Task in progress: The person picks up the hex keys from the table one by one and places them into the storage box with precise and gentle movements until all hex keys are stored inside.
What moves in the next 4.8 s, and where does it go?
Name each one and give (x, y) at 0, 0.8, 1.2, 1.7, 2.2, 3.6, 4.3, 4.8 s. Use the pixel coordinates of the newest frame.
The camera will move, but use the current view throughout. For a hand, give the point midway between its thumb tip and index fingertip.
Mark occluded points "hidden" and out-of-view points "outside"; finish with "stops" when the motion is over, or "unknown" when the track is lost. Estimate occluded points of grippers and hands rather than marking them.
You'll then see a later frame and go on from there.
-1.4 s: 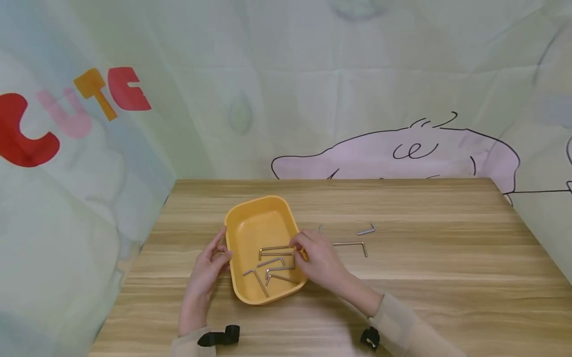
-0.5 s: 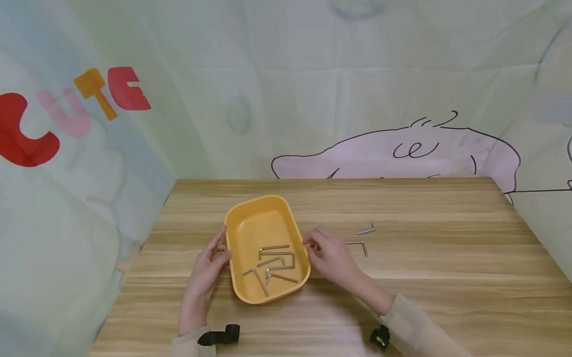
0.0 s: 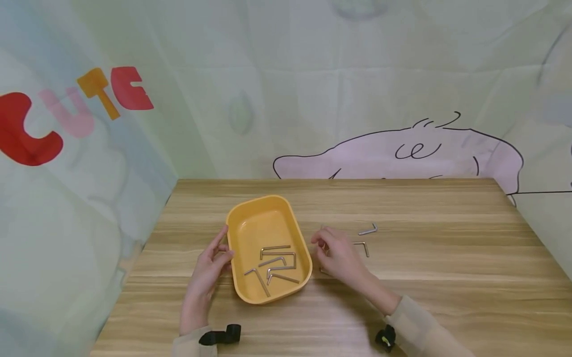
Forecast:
right hand: (304, 244) (319, 245) (327, 243) (336, 241) (347, 234) (361, 223) stops

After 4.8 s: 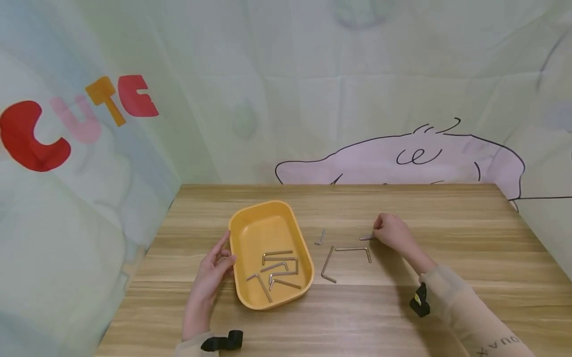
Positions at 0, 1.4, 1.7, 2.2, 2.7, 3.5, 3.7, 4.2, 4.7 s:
short silver hex key: (368, 238) (368, 237) (367, 235) (364, 232) (361, 231) (350, 229) (346, 228) (334, 229) (325, 233)
right hand: (364, 229) (364, 229) (363, 228) (361, 226) (359, 225) (346, 224) (342, 223) (331, 225) (321, 229)

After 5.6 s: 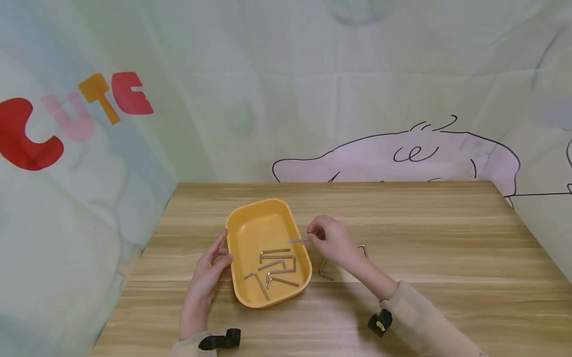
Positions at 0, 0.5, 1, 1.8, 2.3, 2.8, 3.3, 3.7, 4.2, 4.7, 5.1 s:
short silver hex key: (299, 240) (292, 245) (288, 246) (280, 245) (272, 245) stops
right hand: (298, 234) (290, 238) (285, 240) (274, 240) (266, 237) (262, 237) (263, 238) (263, 237) (264, 237) (271, 237) (277, 239)

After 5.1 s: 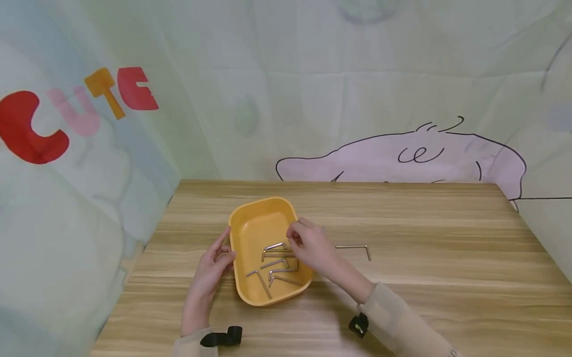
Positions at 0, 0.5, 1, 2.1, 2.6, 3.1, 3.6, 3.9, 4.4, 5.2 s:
right hand: (280, 238) (286, 240) (295, 244) (316, 249) (325, 249) (334, 248) (341, 246) (344, 246) (349, 245) (351, 244)

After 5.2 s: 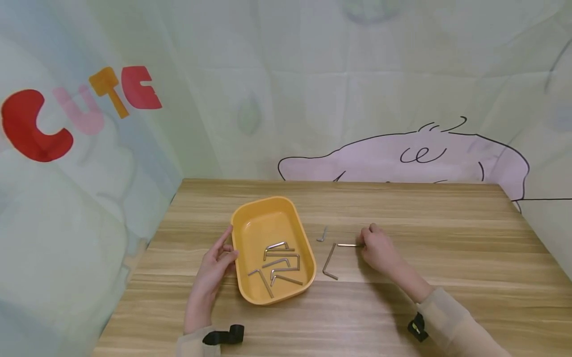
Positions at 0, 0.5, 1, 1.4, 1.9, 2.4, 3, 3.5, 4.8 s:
long metal hex key: (352, 245) (354, 246) (353, 250) (351, 249) (348, 247) (348, 246) (344, 241) (335, 241) (302, 252)
right hand: (353, 244) (357, 244) (358, 245) (354, 245) (351, 244) (350, 243) (346, 240) (338, 239) (305, 248)

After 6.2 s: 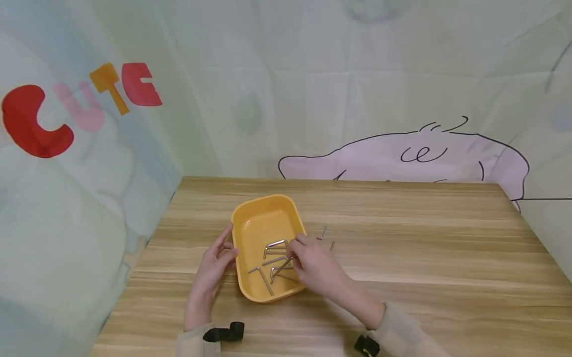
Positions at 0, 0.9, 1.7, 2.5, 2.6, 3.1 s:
long metal hex key: (282, 267) (269, 278) (272, 273) (273, 279) stops
right hand: (283, 257) (260, 267) (263, 259) (264, 256) (266, 255) (273, 252)

